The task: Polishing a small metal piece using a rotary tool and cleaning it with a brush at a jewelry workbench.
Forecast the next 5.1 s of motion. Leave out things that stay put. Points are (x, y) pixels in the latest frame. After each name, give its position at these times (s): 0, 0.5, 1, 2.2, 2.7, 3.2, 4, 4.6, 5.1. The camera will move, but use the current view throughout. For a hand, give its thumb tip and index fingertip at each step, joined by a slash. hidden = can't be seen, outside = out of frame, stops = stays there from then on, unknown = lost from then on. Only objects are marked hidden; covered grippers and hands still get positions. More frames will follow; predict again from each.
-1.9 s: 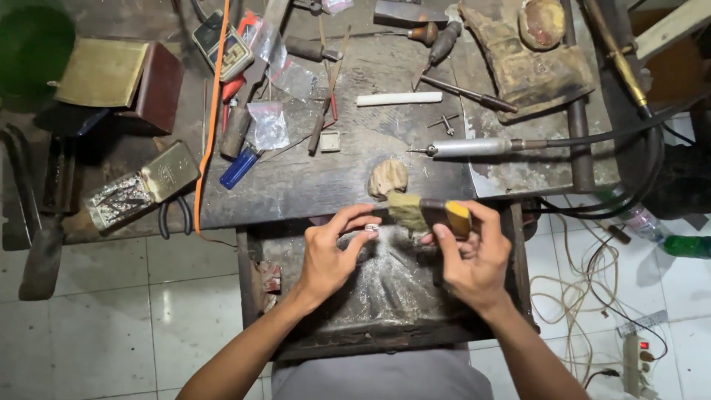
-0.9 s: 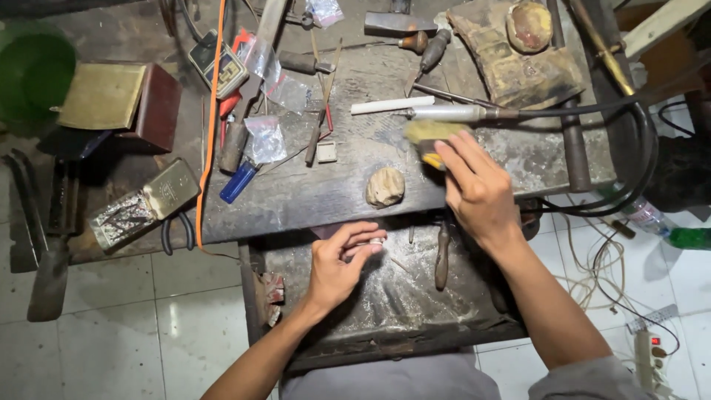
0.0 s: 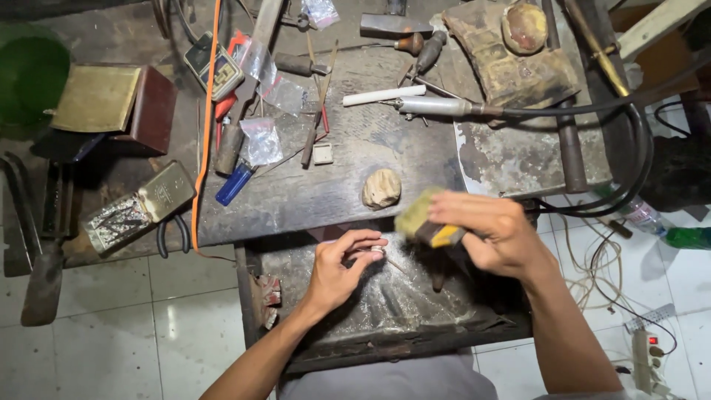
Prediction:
yellow-handled brush: (428, 224) (445, 197) (401, 239) (387, 72) stops
small silver metal piece: (378, 251) (378, 243) hidden (363, 241) (365, 229) (388, 163) (387, 167) stops
silver rotary tool handpiece: (435, 107) (435, 107) (435, 107) (435, 107) (435, 108) (489, 159) (484, 155) (480, 157) (420, 141)
left hand: (382, 254)/(380, 235) (378, 249)/(375, 229) (366, 245)/(362, 226) (366, 248)/(360, 227) (369, 235)/(365, 222) (391, 168)/(385, 163) (388, 171)/(386, 166) (380, 171)/(382, 163) (378, 176)/(381, 164)
right hand: (461, 227)/(433, 221) (470, 212)/(449, 204) (419, 245)/(422, 231) (435, 81)/(447, 58) (438, 119)/(445, 107) (497, 149)/(549, 154) (514, 146)/(543, 130) (468, 157)/(532, 133) (435, 98)/(433, 99)

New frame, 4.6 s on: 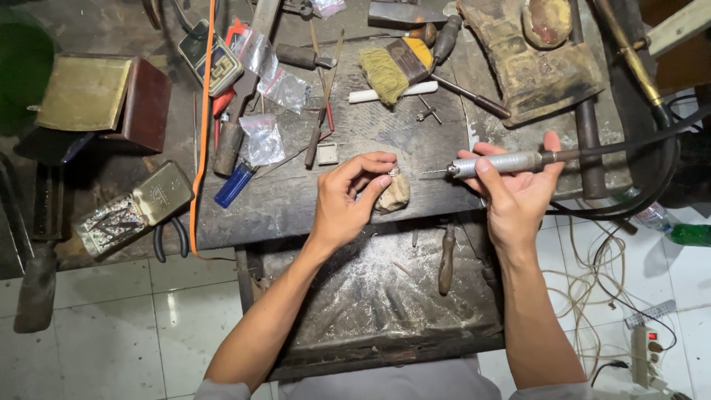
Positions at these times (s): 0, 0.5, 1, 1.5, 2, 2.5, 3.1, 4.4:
silver rotary tool handpiece: (497, 164) (434, 155) stops
graver with bulbous wooden handle: (447, 38) (447, 38) (447, 38) (447, 38) (447, 38) (447, 38) (441, 51) (428, 185)
right hand: (481, 161)/(549, 135) (451, 100)/(448, 101) (364, 83)/(368, 82) (414, 202)/(419, 199) (449, 239)/(448, 240) (447, 161)/(449, 156) (446, 43)/(439, 34) (414, 186)/(402, 180)

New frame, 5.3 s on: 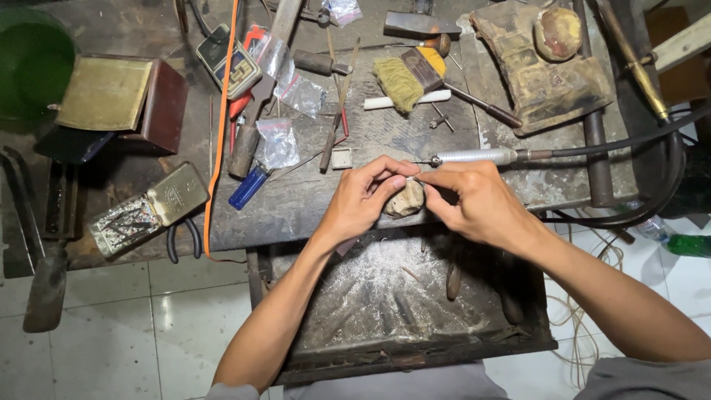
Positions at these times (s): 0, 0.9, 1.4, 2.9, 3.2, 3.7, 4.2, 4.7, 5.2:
silver rotary tool handpiece: (475, 157) (475, 157) (475, 157) (475, 157) (475, 157) (511, 137) (497, 91) (506, 130) (498, 174)
graver with bulbous wooden handle: (442, 191) hidden hidden hidden (387, 65) stops
right hand: (427, 192)/(416, 185) (423, 193)/(438, 200) (435, 192)/(433, 186) (386, 86)/(359, 75) (470, 137)/(479, 113) (509, 120)/(538, 116) (486, 75)/(523, 79) (509, 119)/(536, 116) (492, 166)/(525, 160)

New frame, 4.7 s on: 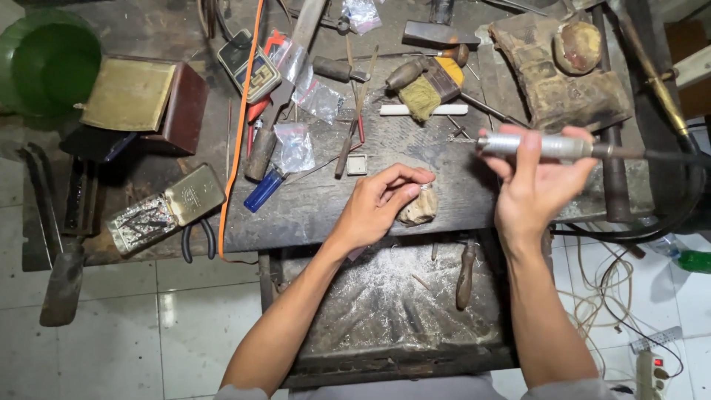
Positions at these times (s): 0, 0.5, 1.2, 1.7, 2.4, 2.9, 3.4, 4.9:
silver rotary tool handpiece: (533, 146) (527, 190) (520, 189) (520, 188) (519, 191) (524, 194) (524, 195) (522, 199)
right hand: (530, 132)/(558, 131) (512, 179)/(545, 174) (505, 179)/(535, 178) (502, 179)/(534, 178) (493, 180)/(528, 181) (489, 181)/(518, 179) (487, 180)/(515, 176) (477, 186)/(518, 183)

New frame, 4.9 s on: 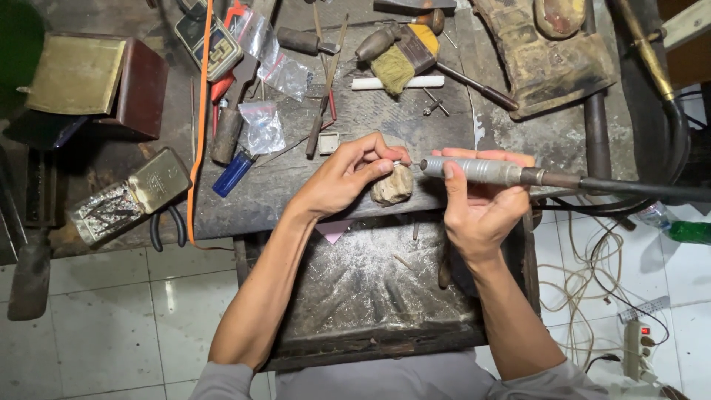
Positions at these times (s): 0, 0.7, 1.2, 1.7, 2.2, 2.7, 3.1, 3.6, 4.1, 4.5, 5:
silver rotary tool handpiece: (474, 170) (481, 168) (479, 169) (475, 156) (472, 161) (472, 174) (524, 141) (485, 89) (504, 97) (492, 175) (477, 173)
right hand: (446, 160)/(487, 156) (462, 153)/(491, 152) (459, 153)/(488, 154) (447, 147)/(477, 143) (442, 150)/(472, 146) (440, 161)/(472, 159) (516, 127)/(540, 127) (484, 68)/(505, 69) (497, 77)/(520, 79) (477, 157)/(504, 162) (457, 155)/(485, 160)

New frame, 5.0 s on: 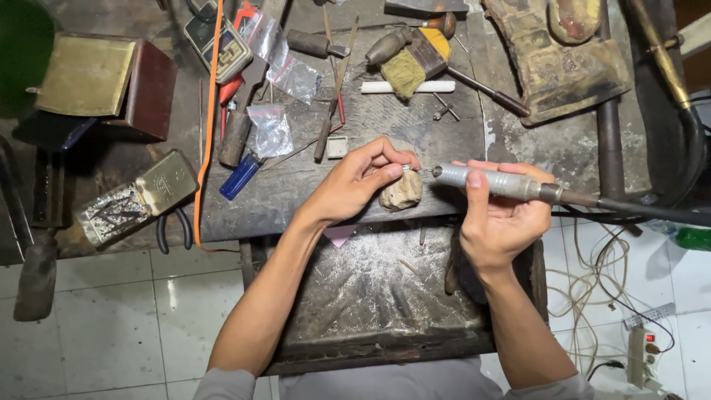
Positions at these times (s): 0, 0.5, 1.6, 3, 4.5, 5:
silver rotary tool handpiece: (489, 181) (485, 184) (483, 181) (499, 179) (482, 168) (486, 167)
right hand: (468, 163)/(497, 169) (457, 168)/(488, 171) (454, 165)/(485, 168) (481, 159)/(506, 163) (454, 155)/(481, 154) (459, 154)/(483, 152)

